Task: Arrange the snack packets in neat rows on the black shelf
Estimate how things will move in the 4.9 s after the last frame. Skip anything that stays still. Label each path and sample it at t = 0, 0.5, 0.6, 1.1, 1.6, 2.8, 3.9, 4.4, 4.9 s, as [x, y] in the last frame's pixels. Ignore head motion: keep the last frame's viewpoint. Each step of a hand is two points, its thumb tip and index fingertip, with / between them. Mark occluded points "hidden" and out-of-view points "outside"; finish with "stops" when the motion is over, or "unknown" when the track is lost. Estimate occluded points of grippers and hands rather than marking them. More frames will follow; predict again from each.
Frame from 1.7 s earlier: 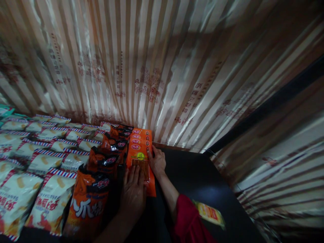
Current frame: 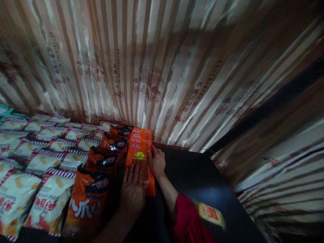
left hand: [145, 182]/[142, 170] [145, 182]/[142, 170] [145, 182]/[143, 170] [145, 182]/[148, 170] [146, 162]/[146, 154] stops

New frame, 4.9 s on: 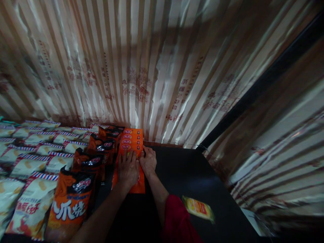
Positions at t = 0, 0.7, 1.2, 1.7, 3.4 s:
right hand: [144, 152]/[143, 146] [144, 152]/[143, 146] [144, 151]/[143, 146] [145, 151]/[143, 145] outside

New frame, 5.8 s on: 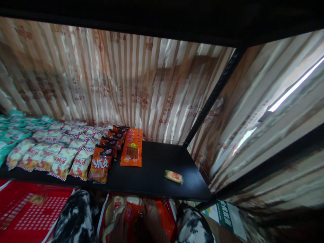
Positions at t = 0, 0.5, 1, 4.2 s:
orange spicy strip snack packet: [136, 219] [135, 217] [140, 217] [139, 198]
right hand: [146, 208]/[141, 205] [141, 210]/[143, 205] [142, 204]/[144, 212] [147, 198]/[143, 194]

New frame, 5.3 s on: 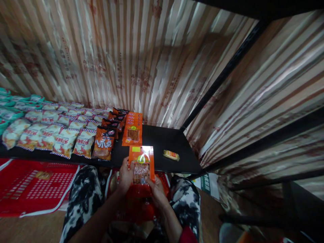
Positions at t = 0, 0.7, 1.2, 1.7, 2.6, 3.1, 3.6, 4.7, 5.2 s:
orange spicy strip snack packet: [141, 169] [144, 166] [145, 166] [142, 167] [135, 164] [132, 164] [136, 168] [141, 160] [139, 153]
left hand: [133, 162]/[132, 158] [135, 166]/[140, 160] [140, 165]/[142, 161] [145, 167]/[141, 160] [135, 167]/[136, 167] [133, 163]/[132, 164] [135, 164]/[137, 162] [139, 144]/[142, 146] [139, 136]/[140, 140]
right hand: [146, 176]/[144, 173] [146, 172]/[145, 168] [144, 171]/[143, 165] [140, 177]/[140, 166] [132, 182]/[133, 167] [130, 180]/[128, 172] [147, 163]/[149, 158] [150, 152]/[153, 151] [148, 146]/[149, 146]

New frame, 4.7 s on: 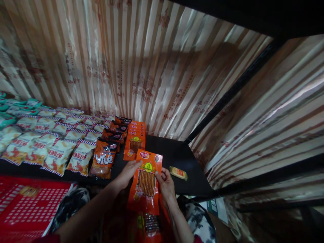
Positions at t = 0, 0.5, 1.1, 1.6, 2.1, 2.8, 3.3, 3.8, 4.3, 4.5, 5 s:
orange spicy strip snack packet: [146, 182] [143, 172] [140, 163] [139, 159] [138, 153] stops
left hand: [144, 162]/[147, 164] [144, 152]/[143, 155] [138, 149]/[135, 146] [133, 149]/[129, 144] [133, 148]/[132, 143] [133, 149]/[133, 144] [136, 150]/[137, 146] [139, 146]/[140, 142] [141, 149]/[140, 142] stops
right hand: [156, 171]/[159, 170] [153, 164]/[154, 163] [146, 159]/[147, 159] [145, 155]/[148, 152] [144, 151]/[144, 149] [144, 148]/[144, 146] stops

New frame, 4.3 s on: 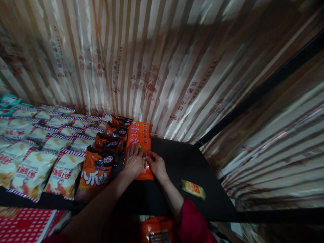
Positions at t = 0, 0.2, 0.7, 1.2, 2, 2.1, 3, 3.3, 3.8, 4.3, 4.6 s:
right hand: [146, 156]/[146, 151] [147, 157]/[147, 152] [148, 157]/[146, 152] [148, 156]/[147, 152] [146, 150]/[145, 143] stops

